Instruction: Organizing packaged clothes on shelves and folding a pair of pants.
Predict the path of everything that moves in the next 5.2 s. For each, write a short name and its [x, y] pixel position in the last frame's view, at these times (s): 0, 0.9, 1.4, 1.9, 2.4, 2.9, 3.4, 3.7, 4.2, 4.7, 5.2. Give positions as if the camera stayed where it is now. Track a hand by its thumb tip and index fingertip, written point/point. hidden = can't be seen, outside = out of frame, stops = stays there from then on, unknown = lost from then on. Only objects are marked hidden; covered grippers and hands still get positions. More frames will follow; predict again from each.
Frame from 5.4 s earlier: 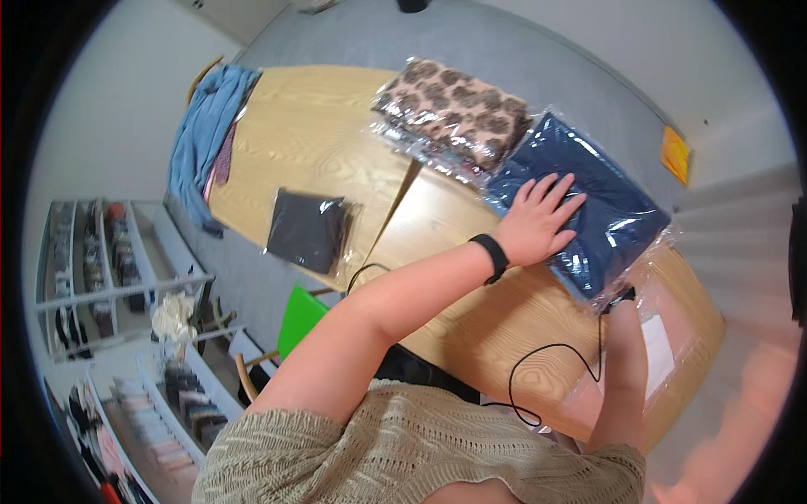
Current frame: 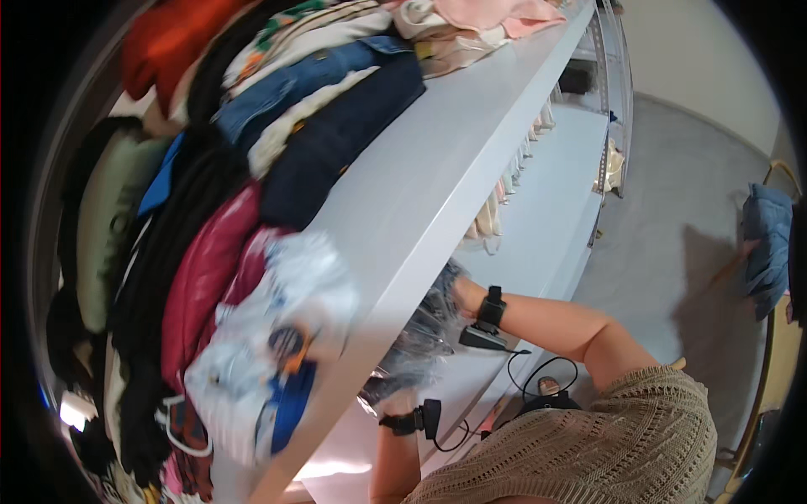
stack of bagged dark blue clothes: [410, 346] [383, 260] [389, 253] [381, 245] [396, 257] [388, 260] [403, 260] [428, 268] [428, 268] [428, 268] hidden
left hand: [384, 365]/[388, 352] [388, 278]/[396, 270] [382, 276]/[390, 270] [375, 270]/[383, 263] [359, 275]/[366, 270] [356, 270]/[363, 265] [351, 280]/[363, 278] [404, 309]/[396, 307] [544, 395]/[517, 411] [690, 498]/outside unknown
right hand: [431, 274]/[417, 272] [454, 214]/[457, 214] [418, 242]/[431, 211] [413, 236]/[423, 218] [423, 298]/[447, 277] [405, 302]/[421, 292] [438, 309]/[444, 298] [509, 298]/[506, 283] outside/[657, 499] unknown

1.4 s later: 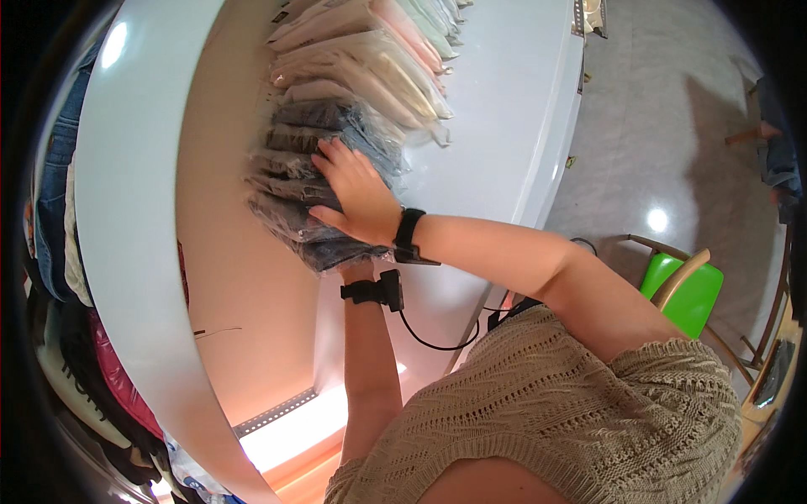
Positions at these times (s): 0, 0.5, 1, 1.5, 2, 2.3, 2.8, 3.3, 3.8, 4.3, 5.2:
stack of bagged dark blue clothes: [305, 214] [295, 205] [320, 210] [317, 211] [334, 204] [354, 219] [354, 219] [354, 219] hidden hidden hidden
left hand: [321, 228]/[331, 211] [310, 226]/[319, 208] [290, 247]/[301, 230] [286, 242]/[296, 226] [294, 242]/[309, 229] [348, 275]/[340, 275] [524, 413]/[492, 425] [679, 503]/outside unknown
right hand: [313, 213]/[313, 160] [311, 197]/[319, 160] [365, 254]/[387, 214] [355, 252]/[371, 231] [386, 266]/[392, 243] [458, 276]/[450, 251] outside unknown

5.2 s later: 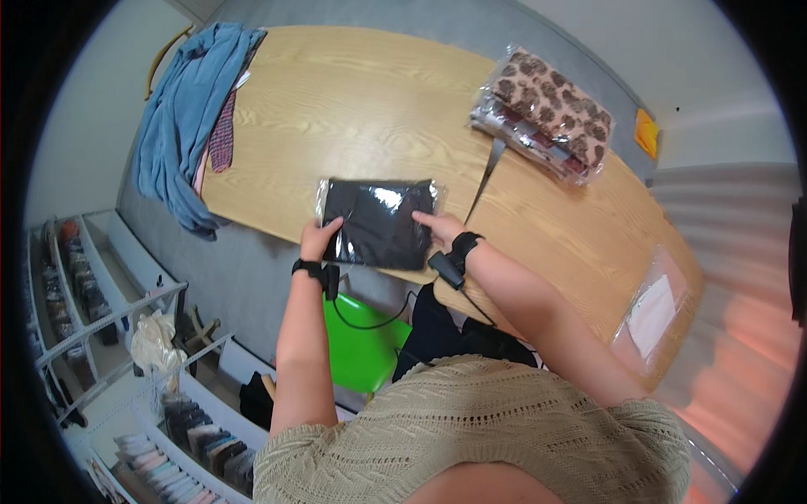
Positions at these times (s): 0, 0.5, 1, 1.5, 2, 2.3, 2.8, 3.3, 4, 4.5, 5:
bagged black garment: [378, 223] [465, 226] [557, 236] [548, 247] [548, 247] [548, 247] [548, 247] [548, 247] hidden hidden hidden
bagged clothes bundle with leopard-print top: [550, 107] [550, 107] [550, 107] [550, 107] [555, 101] [548, 104] [557, 114] [547, 143] [586, 240] [565, 248] [568, 240]
left hand: [340, 219]/[331, 224] [419, 218]/[413, 218] [531, 212]/[524, 200] [529, 75]/[510, 59] [545, 78]/[526, 71] [532, 77]/[513, 75] [534, 84]/[510, 81] [519, 112]/[498, 112] [575, 215]/[562, 204] [563, 229]/[546, 216] [601, 255]/[614, 230]
right hand: [413, 211]/[413, 215] [510, 225]/[505, 222] [604, 253]/[604, 249] [651, 167]/[642, 165] [618, 125]/[608, 132] [603, 123]/[588, 129] [599, 131]/[589, 130] [597, 155]/[587, 153] [638, 261]/[629, 256] [614, 273]/[613, 270] [606, 258]/[618, 236]

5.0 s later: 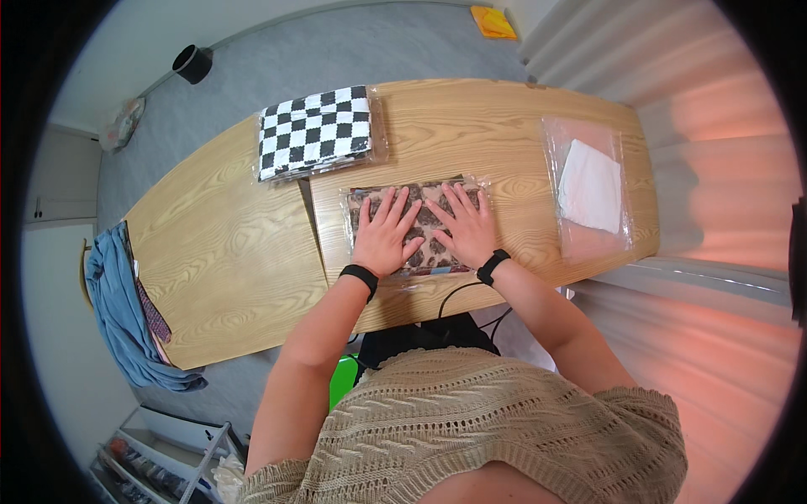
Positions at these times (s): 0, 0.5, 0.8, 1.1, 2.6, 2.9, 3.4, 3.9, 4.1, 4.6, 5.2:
bagged white garment: [590, 186] [590, 186] [590, 186] [590, 186] [602, 171] [611, 167] [608, 182] [517, 234] [458, 294] [487, 502] outside
left hand: [422, 233]/[418, 197] [425, 217]/[423, 182] [425, 213]/[422, 180] [424, 213]/[422, 180] [456, 202]/[450, 165] [491, 204]/[479, 164] [556, 174]/[517, 136] [485, 290]/[481, 255] [448, 404]/[427, 371] outside outside

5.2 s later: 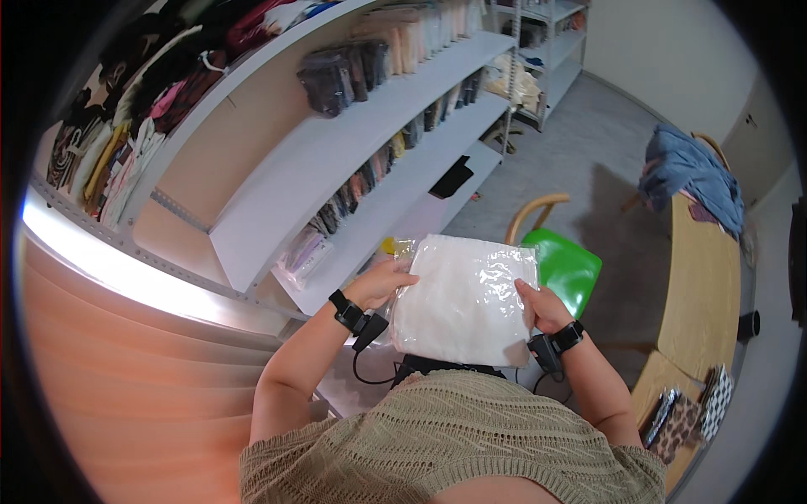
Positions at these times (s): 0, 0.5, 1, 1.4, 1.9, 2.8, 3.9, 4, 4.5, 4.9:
bagged white garment: [464, 300] [327, 147] [301, 101] [318, 73] [321, 76] [325, 79] hidden hidden hidden hidden
left hand: [418, 275]/[428, 264] [292, 136]/[296, 137] [267, 96]/[266, 93] [318, 89]/[323, 92] [316, 79]/[325, 82] [322, 76]/[327, 79] [600, 173]/[587, 175] [623, 192]/[610, 193] [729, 377]/[731, 372] [737, 386]/[734, 367]
right hand: [518, 278]/[512, 285] [362, 138]/[360, 142] [315, 94]/[320, 98] [331, 75]/[334, 79] [334, 93]/[337, 89] [344, 96]/[351, 93] [688, 319]/[690, 317] [695, 343]/[696, 340] [681, 488]/[679, 488] [697, 470]/[684, 474]

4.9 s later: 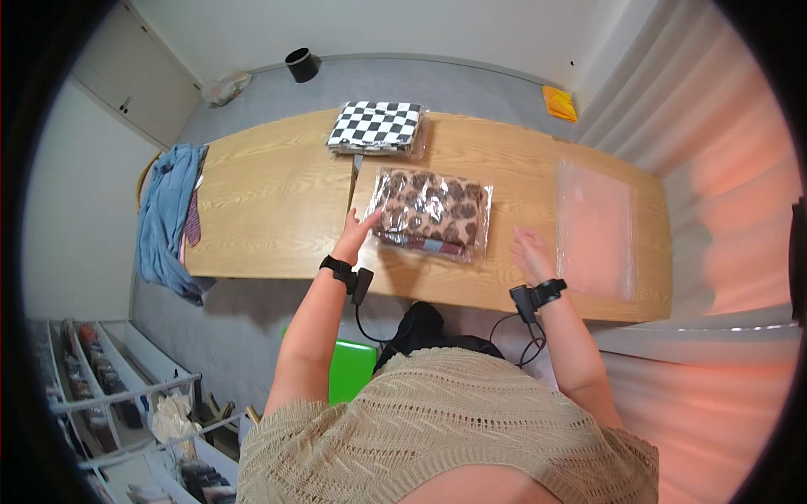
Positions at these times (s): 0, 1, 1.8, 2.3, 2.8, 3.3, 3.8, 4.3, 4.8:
bagged clothes bundle with leopard-print top: [430, 209] [431, 230] [378, 141] [379, 135] [431, 248] [403, 214] [439, 278] [445, 278] [438, 286]
left hand: [376, 208]/[351, 206] [383, 175]/[382, 178] [335, 102]/[338, 110] [319, 96]/[325, 101] [397, 244]/[397, 246] [347, 171]/[356, 180] [391, 255]/[390, 251] [373, 300]/[363, 301] [457, 288]/[434, 298]
right hand: [512, 224]/[516, 228] [463, 172]/[460, 181] [394, 90]/[397, 106] [427, 97]/[425, 117] [503, 254]/[477, 259] [452, 191]/[430, 201] [495, 269]/[471, 277] [508, 269]/[479, 278] [515, 229]/[504, 236]

